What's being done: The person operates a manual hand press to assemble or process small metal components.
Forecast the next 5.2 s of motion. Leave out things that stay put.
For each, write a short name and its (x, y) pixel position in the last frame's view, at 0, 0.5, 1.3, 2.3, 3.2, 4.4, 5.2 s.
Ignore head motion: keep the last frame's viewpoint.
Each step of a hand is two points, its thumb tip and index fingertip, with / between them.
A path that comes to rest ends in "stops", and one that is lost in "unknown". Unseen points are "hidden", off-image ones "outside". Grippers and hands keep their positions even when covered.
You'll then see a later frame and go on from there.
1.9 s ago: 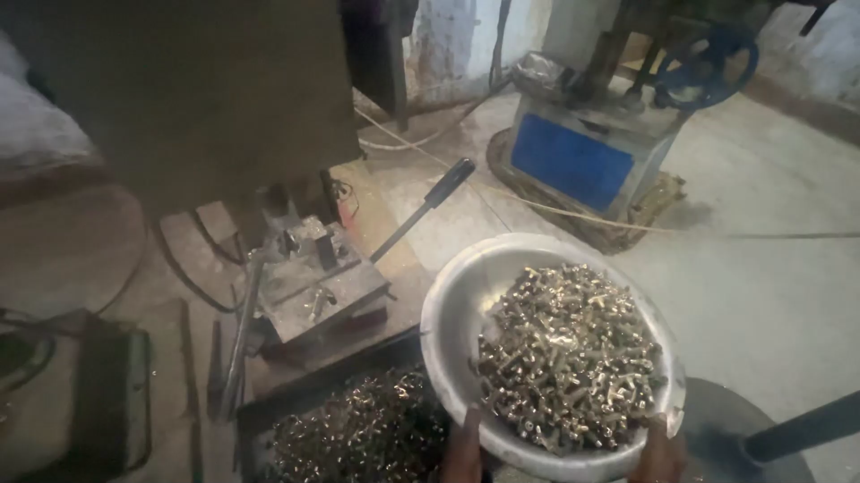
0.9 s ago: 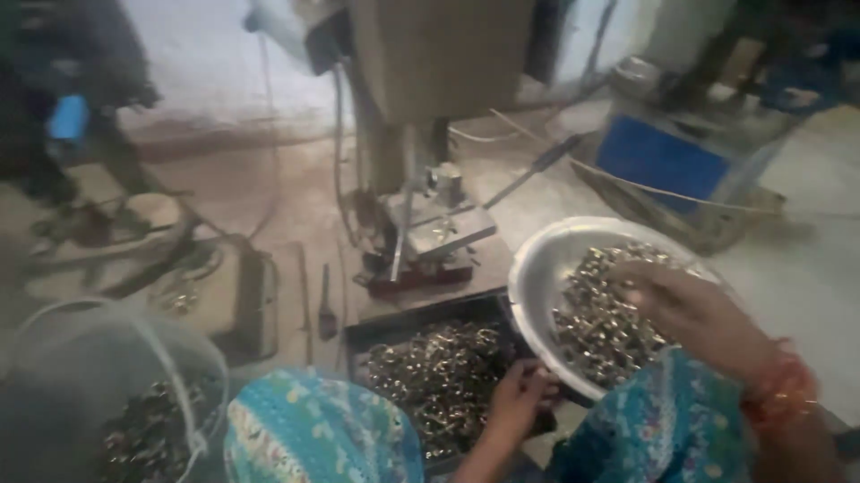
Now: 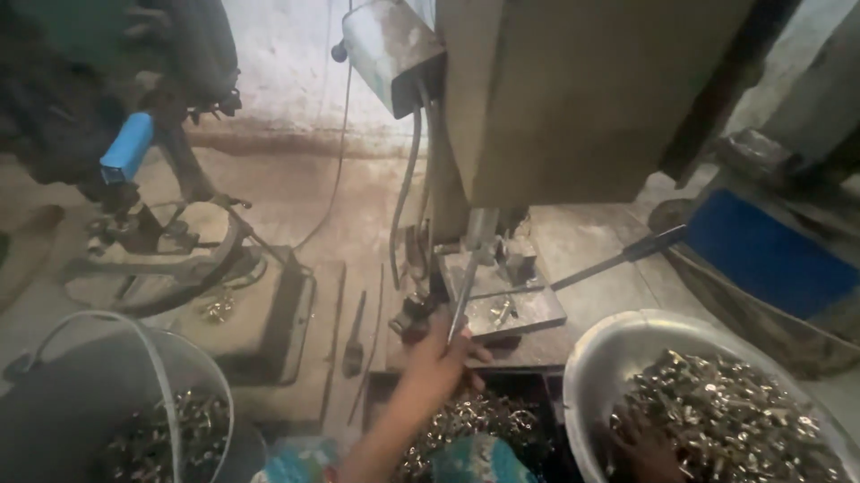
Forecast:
bare steel clamp lever: (464, 293) (466, 295) (468, 284) (470, 288) (494, 295) (478, 283) (473, 287)
small shiny metal part: hidden hidden hidden (521, 289) (505, 253) hidden hidden
left hand: (466, 334)/(468, 327) (467, 334)/(469, 325) (470, 313)/(474, 306) (470, 310)/(472, 312) (513, 320)/(513, 320) (481, 306)/(484, 309) (479, 307)/(483, 315)
right hand: (617, 459)/(605, 422) (608, 434)/(609, 418) (633, 416)/(633, 406) (523, 291)/(528, 286) (648, 227)/(664, 219) (647, 375)/(655, 353) (645, 405)/(649, 403)

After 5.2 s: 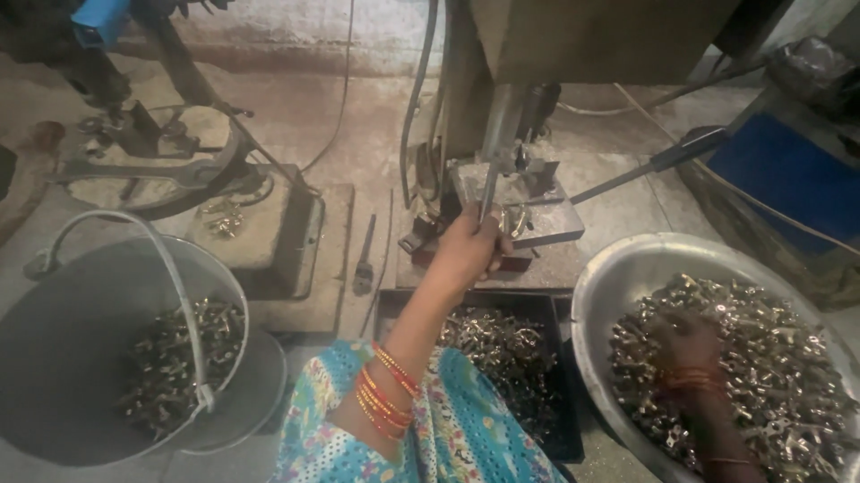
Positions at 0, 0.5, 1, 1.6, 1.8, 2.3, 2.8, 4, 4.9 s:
bare steel clamp lever: (489, 195) (491, 186) (494, 192) (495, 190) (508, 198) (501, 192) (497, 186) (487, 188) (491, 192)
long press lever with dark grip: (650, 166) (650, 166) (650, 166) (650, 166) (650, 166) (646, 181) (629, 190) (657, 167) (657, 167)
small shiny metal part: hidden (582, 195) (569, 205) (528, 157) (520, 147) (520, 147) (520, 147) hidden hidden
left hand: (496, 213)/(499, 222) (498, 214)/(502, 215) (499, 216)/(500, 224) (500, 216)/(504, 220) (529, 225)/(538, 236) (518, 221)/(525, 233) (516, 212)/(520, 224) (493, 215)/(497, 221) (497, 215)/(498, 220)
right hand: (653, 322)/(658, 320) (591, 193)/(595, 186) (573, 199)/(579, 191) (531, 167)/(534, 161) (563, 166)/(554, 156) (690, 149)/(697, 139) (672, 163)/(678, 159) (620, 330)/(618, 323) (560, 201)/(565, 189)

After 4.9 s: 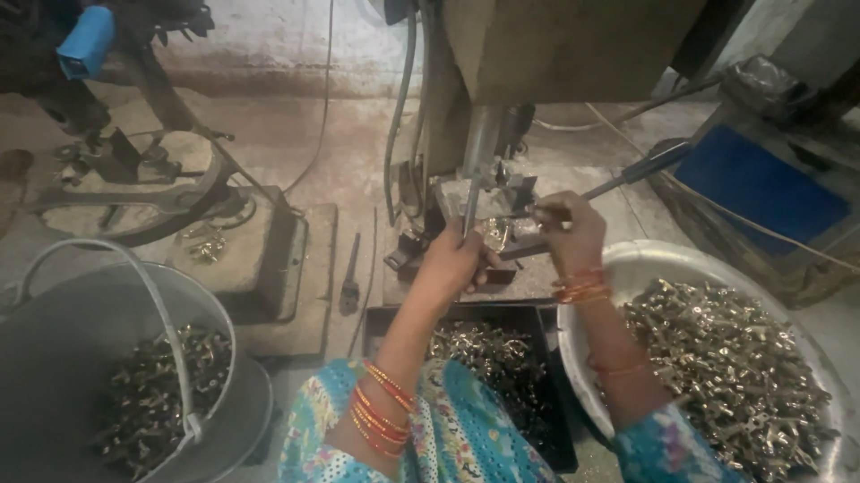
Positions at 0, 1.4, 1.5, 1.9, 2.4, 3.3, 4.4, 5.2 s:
bare steel clamp lever: (472, 208) (496, 214) (494, 210) (491, 207) (477, 206) stops
long press lever with dark grip: (623, 178) (628, 188) (625, 186) (613, 201) (632, 181) stops
small shiny metal part: (536, 212) (509, 165) (509, 165) (509, 165) hidden hidden hidden hidden
left hand: (478, 229)/(479, 234) (514, 241)/(518, 244) (510, 239)/(516, 237) (511, 236)/(510, 233) (482, 230)/(486, 232) (482, 234)/(483, 241) stops
right hand: (536, 213)/(540, 202) (671, 155)/(673, 140) (666, 154)/(665, 139) (654, 183)/(647, 177) (664, 225)/(665, 223) (596, 329)/(596, 326) (583, 339)/(590, 336) (600, 344)/(609, 344)

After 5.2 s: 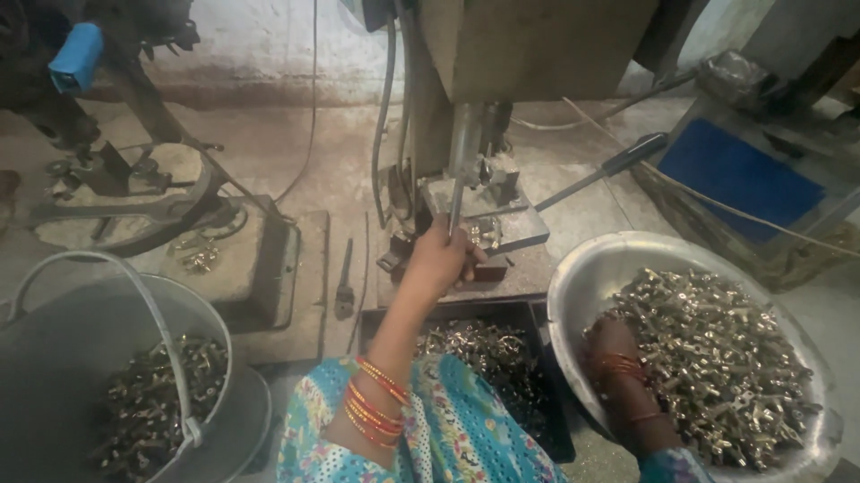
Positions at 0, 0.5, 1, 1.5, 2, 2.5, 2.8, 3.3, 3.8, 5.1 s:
bare steel clamp lever: (456, 205) (450, 206) (476, 216) (479, 207) (479, 203) (461, 208) (456, 213) (457, 208) stops
long press lever with dark grip: (602, 170) (602, 170) (602, 170) (604, 188) (601, 203) (607, 173) stops
small shiny metal part: hidden (502, 206) (487, 174) (491, 158) (491, 158) hidden hidden hidden hidden hidden
left hand: (465, 225)/(462, 230) (452, 230)/(454, 226) (497, 240)/(499, 244) (498, 233)/(501, 240) (500, 234)/(500, 240) (465, 231)/(467, 231) (461, 234)/(458, 234) (459, 231)/(457, 230) (460, 231)/(462, 228) (462, 231)/(464, 225)
right hand: (587, 334)/(595, 334) (506, 217)/(513, 207) (502, 182)/(501, 173) (632, 152)/(638, 143) (636, 179)/(636, 171) (647, 222)/(663, 204) (591, 356)/(594, 357) (588, 347)/(585, 345) (594, 331)/(596, 323) (546, 227)/(534, 218)

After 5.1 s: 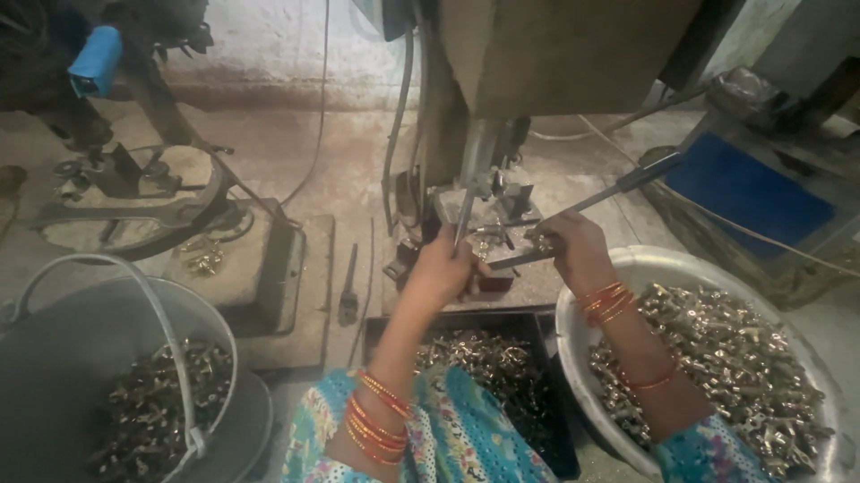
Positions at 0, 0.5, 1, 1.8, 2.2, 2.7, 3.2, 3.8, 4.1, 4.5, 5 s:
bare steel clamp lever: (465, 217) (464, 217) (479, 225) (483, 208) (486, 221) (457, 223) stops
long press lever with dark grip: (617, 186) (617, 186) (617, 186) (611, 213) (618, 202) (615, 188) stops
small shiny metal part: (537, 239) (505, 209) (498, 183) (496, 176) (496, 176) hidden hidden hidden hidden hidden hidden
small shiny metal part: hidden hidden hidden hidden hidden hidden hidden hidden (595, 314) (523, 229) (531, 228)
left hand: (467, 243)/(468, 236) (465, 243)/(467, 235) (502, 253)/(506, 252) (499, 250)/(499, 252) (506, 253)/(501, 259) (456, 249)/(461, 241) (457, 244)/(460, 244) (456, 244)/(462, 235) (455, 244)/(458, 235) (458, 244)/(456, 241) (460, 245)/(467, 246)
right hand: (552, 241)/(540, 231) (512, 213)/(515, 202) (502, 187)/(515, 186) (649, 187)/(636, 184) (653, 167)/(669, 165) (608, 316)/(609, 299) (589, 362)/(595, 361) (583, 351)/(583, 348) (594, 312)/(599, 308) (532, 239)/(521, 229) (534, 233)/(542, 225)

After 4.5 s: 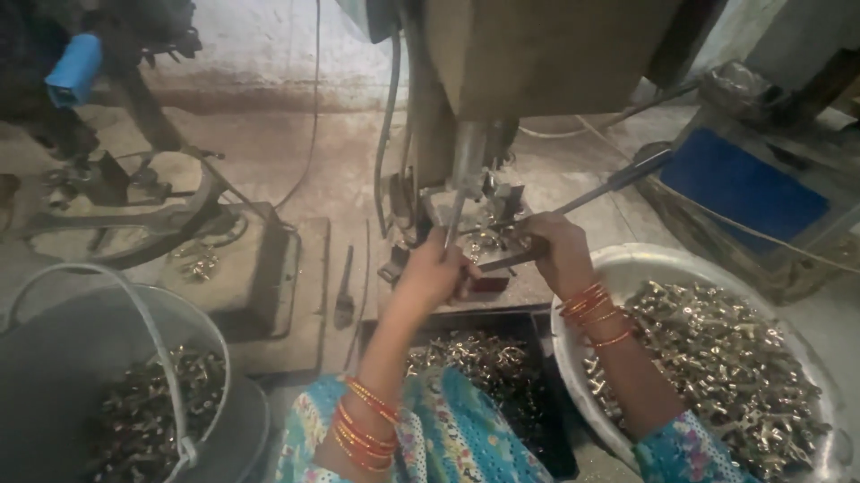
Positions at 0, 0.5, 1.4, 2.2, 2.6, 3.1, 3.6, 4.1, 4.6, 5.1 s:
bare steel clamp lever: (456, 219) (456, 220) (448, 222) (481, 222) (478, 220) (464, 206) (443, 224) (443, 224) (447, 221) (454, 222)
long press lever with dark grip: (609, 185) (609, 185) (609, 185) (611, 208) (603, 228) (618, 179) (604, 185) stops
small shiny metal part: (520, 229) (528, 229) (487, 195) (495, 165) (495, 165) (495, 165) hidden hidden hidden hidden
handful of shiny metal parts: (484, 241) (484, 241) (484, 241) (484, 241) (484, 241) (484, 241) (472, 249) (469, 252) hidden hidden
left hand: (456, 246)/(455, 243) (459, 247)/(465, 247) (447, 248)/(451, 231) (503, 257)/(502, 259) (498, 255)/(497, 259) (471, 233)/(474, 231) (461, 242)/(463, 223) (457, 242)/(455, 219) (451, 245)/(454, 235) (457, 246)/(459, 242)
right hand: (529, 239)/(518, 230) (531, 234)/(539, 225) (495, 205)/(499, 198) (638, 169)/(642, 172) (629, 203)/(625, 202) (652, 150)/(661, 140) (494, 243)/(487, 222) (472, 249)/(463, 225) (585, 357)/(570, 325) (604, 371)/(590, 341)

